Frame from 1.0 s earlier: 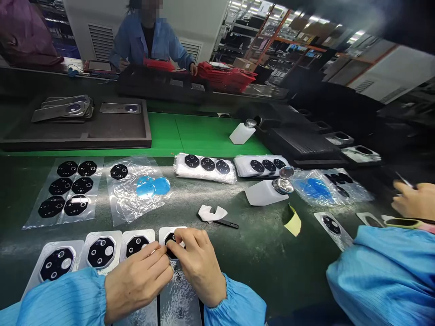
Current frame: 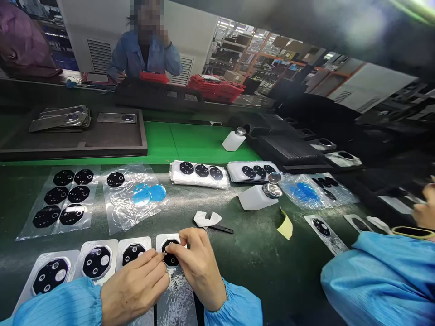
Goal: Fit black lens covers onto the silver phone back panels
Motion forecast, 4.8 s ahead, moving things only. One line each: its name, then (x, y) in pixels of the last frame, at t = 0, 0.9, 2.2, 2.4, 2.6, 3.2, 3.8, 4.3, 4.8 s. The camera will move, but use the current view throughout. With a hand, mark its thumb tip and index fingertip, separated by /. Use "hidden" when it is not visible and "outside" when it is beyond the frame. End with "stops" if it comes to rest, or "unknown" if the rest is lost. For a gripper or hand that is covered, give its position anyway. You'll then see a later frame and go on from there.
small black piece of putty: hidden (210, 244) hidden hidden hidden hidden hidden hidden (153, 244)
left hand: (162, 274)/(164, 277) outside (123, 300)/(135, 292) (123, 301)/(136, 291) (122, 302)/(136, 293) (126, 298)/(135, 292) stops
right hand: (175, 243)/(167, 249) (212, 236)/(209, 256) (145, 265)/(138, 271) (146, 262)/(135, 267) (146, 262)/(137, 264) (144, 262)/(136, 268) (147, 262)/(136, 269) (147, 261)/(136, 270) (154, 245)/(147, 252)

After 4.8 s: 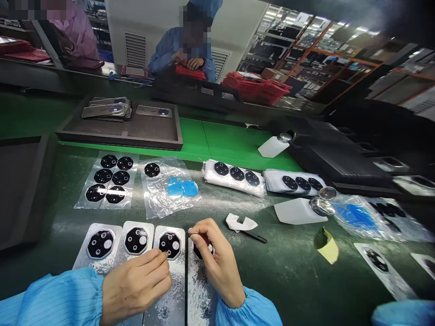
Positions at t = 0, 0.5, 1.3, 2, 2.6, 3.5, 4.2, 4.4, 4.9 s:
small black piece of putty: (191, 235) (196, 237) (190, 234) (170, 236) hidden hidden (196, 230) (195, 251) (168, 263)
thin white pick: hidden hidden (158, 245) (158, 245) (154, 246) (154, 246) (151, 248) (144, 274) (123, 251)
left hand: (163, 277)/(168, 276) (161, 277)/(165, 277) (157, 266)/(161, 273) (158, 268)/(164, 268) (159, 267)/(163, 268) (158, 266)/(162, 269) (159, 266)/(161, 270) (153, 298)/(158, 293) (122, 276)/(130, 275)
right hand: (192, 235)/(185, 240) (194, 237)/(197, 243) (193, 237)/(190, 236) (176, 238)/(169, 239) (175, 240)/(165, 244) (175, 239)/(164, 245) (200, 227)/(195, 236) (199, 249)/(198, 256) (172, 262)/(173, 269)

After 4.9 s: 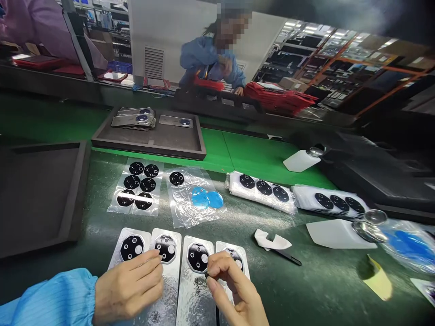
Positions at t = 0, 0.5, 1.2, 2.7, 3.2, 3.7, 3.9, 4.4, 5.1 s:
small black piece of putty: (206, 274) (196, 265) hidden hidden hidden hidden hidden (191, 228) (195, 235)
thin white pick: (157, 256) (159, 255) (160, 256) (158, 258) (158, 257) (158, 258) (159, 257) (157, 255) (152, 247)
left hand: (159, 281)/(164, 281) (159, 278)/(164, 280) (158, 277)/(164, 278) (159, 278)/(162, 282) (159, 277)/(162, 280) (159, 278)/(162, 280) (159, 278)/(162, 281) (159, 276)/(160, 282) (153, 269)/(157, 273)
right hand: (212, 274)/(212, 281) (199, 268)/(196, 270) (178, 251)/(171, 256) (177, 249)/(167, 254) (177, 249)/(166, 254) (176, 249)/(167, 254) (174, 250)/(166, 256) (199, 233)/(191, 230) (198, 234)/(194, 223)

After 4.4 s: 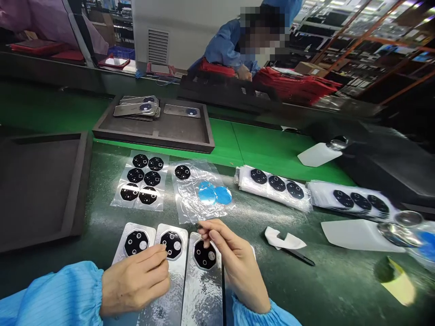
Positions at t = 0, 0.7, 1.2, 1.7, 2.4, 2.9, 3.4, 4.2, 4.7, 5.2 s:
small black piece of putty: (198, 225) (203, 233) (199, 234) (182, 235) hidden hidden hidden hidden hidden hidden
thin white pick: (161, 251) (156, 243) stops
left hand: (164, 273)/(165, 278) (157, 266)/(161, 269) stops
right hand: (207, 231)/(198, 228) (206, 232)/(201, 220) (202, 234)/(199, 235) (183, 237)/(180, 238) (178, 235)/(169, 240) (177, 235)/(169, 241) (177, 241)/(166, 243) (176, 237)/(166, 242) stops

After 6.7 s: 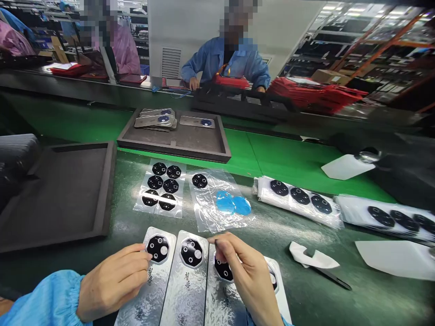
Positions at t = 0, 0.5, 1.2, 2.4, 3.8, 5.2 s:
small black piece of putty: (211, 242) (188, 255) (184, 250) hidden (167, 242) (170, 237)
left hand: (140, 274)/(149, 279) (145, 276)/(150, 282) (147, 279)/(149, 283) (148, 278)/(148, 283) (148, 279)/(148, 285) (147, 267)/(152, 270)
right hand: (217, 239)/(212, 252) (192, 251)/(188, 260) (187, 249)/(184, 254) (162, 252)/(155, 258) (171, 241)/(163, 244) (170, 240)/(170, 243)

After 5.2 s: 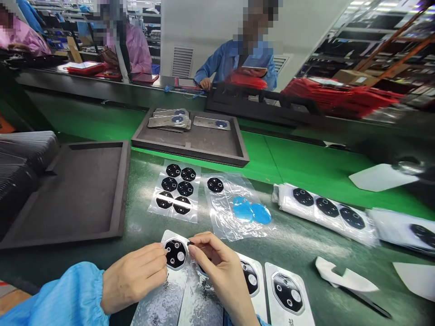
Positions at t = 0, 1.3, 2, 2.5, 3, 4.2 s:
small black piece of putty: (189, 242) hidden hidden (404, 316) hidden hidden
thin white pick: (164, 250) (162, 251) (162, 252) hidden hidden (166, 210)
left hand: (165, 271)/(169, 275) (167, 270)/(166, 277) (165, 271)/(168, 279) (156, 264)/(176, 265) unknown
right hand: (189, 245)/(189, 248) (180, 245)/(170, 250) (191, 239)/(181, 243) outside/(400, 314) outside/(324, 284) (207, 179)/(208, 173)

